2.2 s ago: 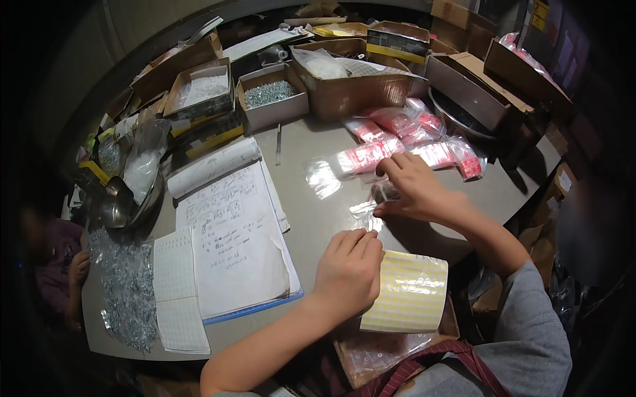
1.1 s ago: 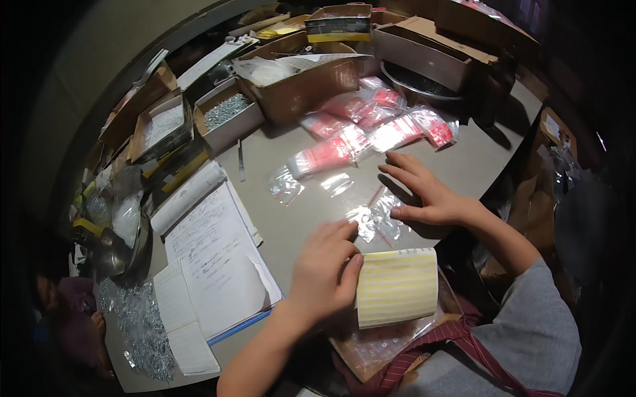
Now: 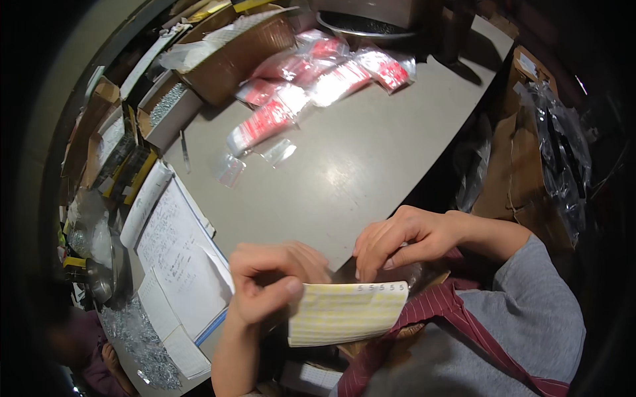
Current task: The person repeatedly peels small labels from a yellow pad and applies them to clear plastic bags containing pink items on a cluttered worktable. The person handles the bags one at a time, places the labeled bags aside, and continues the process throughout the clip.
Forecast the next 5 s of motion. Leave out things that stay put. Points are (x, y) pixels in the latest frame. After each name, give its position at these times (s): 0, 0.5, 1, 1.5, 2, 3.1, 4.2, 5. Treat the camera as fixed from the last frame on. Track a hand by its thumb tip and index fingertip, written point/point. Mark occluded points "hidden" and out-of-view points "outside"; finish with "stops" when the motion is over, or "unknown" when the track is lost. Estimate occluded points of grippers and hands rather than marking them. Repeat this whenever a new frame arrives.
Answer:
yellow label sheet: (345, 313) (336, 253) (324, 257) (308, 246) (338, 263) (345, 254) (355, 253) (296, 230)
small clear zip bag: (279, 152) (279, 152) (279, 152) (279, 152) (264, 194) (287, 180) (290, 187) hidden
few small clear zip bags: (230, 170) (230, 170) (230, 170) (230, 170) (230, 170) (226, 166) (247, 210) (247, 210)
left hand: (301, 285)/(306, 289) (279, 228)/(289, 222) (299, 223)/(302, 216) (279, 200)/(292, 205) (328, 240)/(324, 233) (321, 226)/(313, 224) (329, 233)/(318, 219) (215, 216)/(224, 213)
right hand: (385, 266)/(369, 278) (360, 224)/(355, 211) (322, 211)/(311, 197) (328, 211)/(302, 201) (296, 196)/(301, 191) (239, 167)/(245, 146) (327, 167)/(307, 163) (360, 213)/(323, 206)

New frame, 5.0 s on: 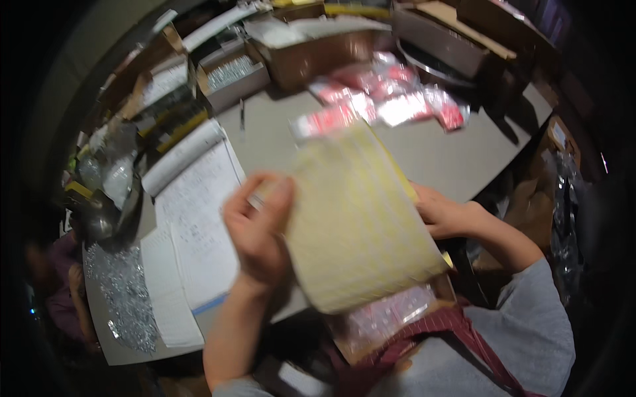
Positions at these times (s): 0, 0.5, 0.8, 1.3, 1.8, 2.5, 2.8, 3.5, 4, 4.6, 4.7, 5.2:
yellow label sheet: (360, 220) (229, 162) (266, 160) (320, 210) (354, 239) (373, 247) (367, 251) (368, 248) (384, 247) (380, 263) (381, 263) (370, 235)
few small clear zip bags: (299, 193) (299, 193) (299, 193) (299, 193) (299, 193) (330, 180) (330, 184) (339, 179) (352, 174) (322, 196) (322, 196) hidden
left hand: (285, 184)/(292, 185) (209, 174)/(219, 155) (204, 153)/(223, 146) (288, 169)/(294, 169) (330, 205)/(326, 201) (353, 218)/(340, 216) (349, 221)/(336, 219) (348, 220)/(335, 221) (339, 218)/(331, 216) (360, 233)/(351, 233) (363, 233)/(352, 235) (314, 198)/(319, 189)
right hand: (401, 226)/(370, 211) (344, 204)/(337, 185) (311, 192)/(287, 184) (384, 159)/(362, 158) (374, 190)/(369, 177) (361, 170)/(364, 164) (367, 172)/(367, 166) (403, 202)/(390, 182) (372, 163)/(371, 157) (333, 191)/(335, 183) (333, 193)/(338, 181) (389, 213)/(364, 201)

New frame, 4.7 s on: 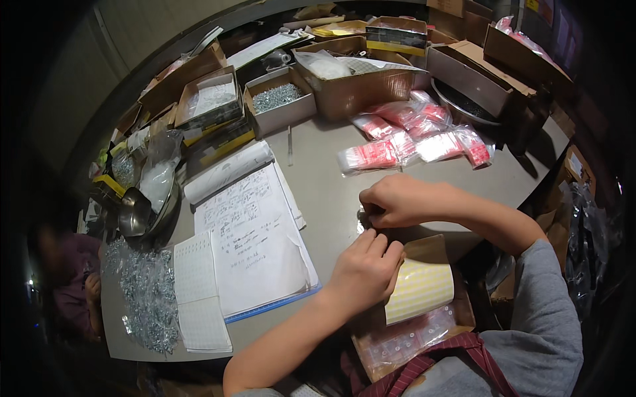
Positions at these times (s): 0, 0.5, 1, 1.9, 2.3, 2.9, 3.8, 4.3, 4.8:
yellow label sheet: (419, 280) (413, 250) (327, 185) (256, 195) (270, 207) stops
stack of red-striped zip bags: (369, 156) (369, 156) (369, 156) (366, 154) (352, 187) (342, 195) (370, 197) (370, 199) (362, 199)
clear wrapper with red print: (369, 156) (369, 156) (369, 156) (366, 154) (352, 187) (342, 195) (371, 194) (369, 197) (361, 197)
left hand: (400, 257)/(391, 258) (366, 220)/(369, 214) (283, 171)/(285, 168) (225, 200)/(241, 179) (343, 217)/(346, 189) (335, 201)/(325, 186) (369, 213)/(379, 228) (370, 217)/(377, 225) (357, 205)/(373, 194)
right hand: (373, 220)/(377, 210) (423, 240)/(401, 229) (442, 244)/(423, 246) (386, 147)/(394, 148) (376, 181)/(386, 179) (380, 179)/(379, 180) (376, 225)/(387, 228) (382, 195)/(387, 184) (406, 182)/(392, 180)

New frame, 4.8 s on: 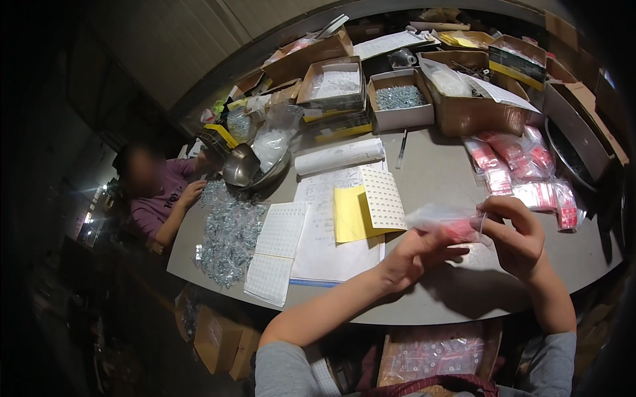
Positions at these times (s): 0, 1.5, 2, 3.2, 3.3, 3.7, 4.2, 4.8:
stack of red-striped zip bags: (446, 225) (440, 206) (440, 217) (441, 232) (442, 234) (448, 216) (446, 230) (446, 224)
clear wrapper with red print: (446, 223) (440, 206) (440, 217) (441, 232) (442, 234) (448, 216) (446, 230) (446, 224)
left hand: (439, 229)/(459, 223) (414, 201)/(423, 205) (432, 221)/(424, 215) (444, 228)/(423, 225) (446, 230)/(426, 227) (441, 223)/(430, 220) (451, 238)/(443, 236) (442, 229)/(430, 227)
right hand: (490, 224)/(477, 218) (478, 201)/(469, 206) (464, 217)/(453, 221) (455, 238)/(444, 235) (453, 239)/(440, 234) (467, 218)/(458, 216) (459, 228)/(447, 234) (459, 233)/(448, 233)

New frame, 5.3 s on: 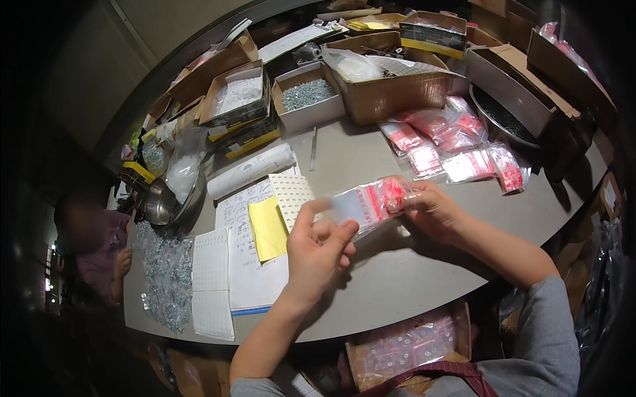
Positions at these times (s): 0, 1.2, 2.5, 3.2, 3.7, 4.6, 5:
stack of red-striped zip bags: (371, 203) (368, 201) (377, 207) (388, 238) (387, 211) (387, 213) (382, 217)
clear wrapper with red print: (368, 205) (362, 203) (366, 209) (382, 242) (378, 214) (375, 218) (369, 221)
left hand: (355, 223)/(339, 207) (333, 229)/(324, 237) (344, 217)/(341, 226) (383, 265)/(386, 251) (363, 224)/(358, 227) (361, 231)/(357, 227) (362, 234)/(351, 230)
right hand: (393, 204)/(381, 196) (391, 201)/(378, 201) (392, 206)/(388, 214) (394, 246)/(379, 241) (398, 219)/(389, 219) (398, 218)/(381, 205) (396, 227)/(373, 210)

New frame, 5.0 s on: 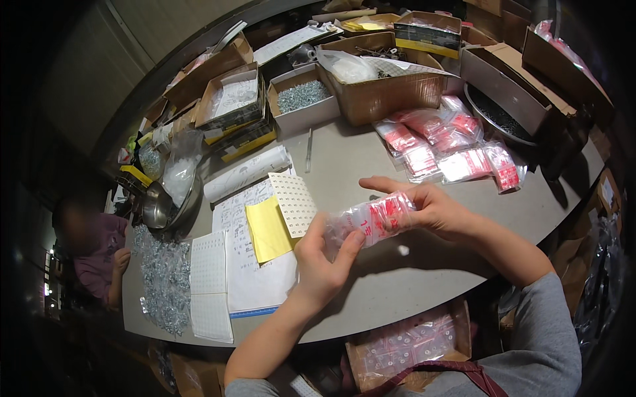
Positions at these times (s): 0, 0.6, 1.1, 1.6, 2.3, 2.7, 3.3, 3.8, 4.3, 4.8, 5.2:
yellow label sheet: (279, 217) (279, 217) (279, 217) (279, 217) (279, 217) (279, 217) (279, 217) (279, 217) (279, 217) (282, 213) (265, 200)
stack of red-striped zip bags: (379, 217) (388, 221) (399, 190) (382, 193) (394, 183) (407, 163) (402, 168) (382, 223) (372, 222) (359, 208) (330, 210)
clear wrapper with red print: (366, 221) (377, 226) (366, 206) (319, 224) (230, 225) (182, 347) hidden hidden hidden hidden hidden
left hand: (359, 235)/(347, 231) (378, 244)/(369, 241) (339, 226)/(338, 235) (284, 208)/(276, 210) (186, 251)/(187, 238) (193, 367)/(192, 362) (188, 378)/(185, 373) (356, 257)/(331, 220) (372, 232)/(360, 232) (277, 233)/(259, 222) (247, 210)/(237, 196)
right hand: (393, 227)/(370, 210) (398, 231)/(374, 202) (410, 191)/(394, 173) (389, 190)/(380, 182) (395, 178)/(388, 178) (415, 158)/(411, 167) (409, 162)/(408, 171) (389, 221)/(376, 222) (371, 235)/(373, 212) (363, 211)/(359, 205) (320, 203)/(302, 177)

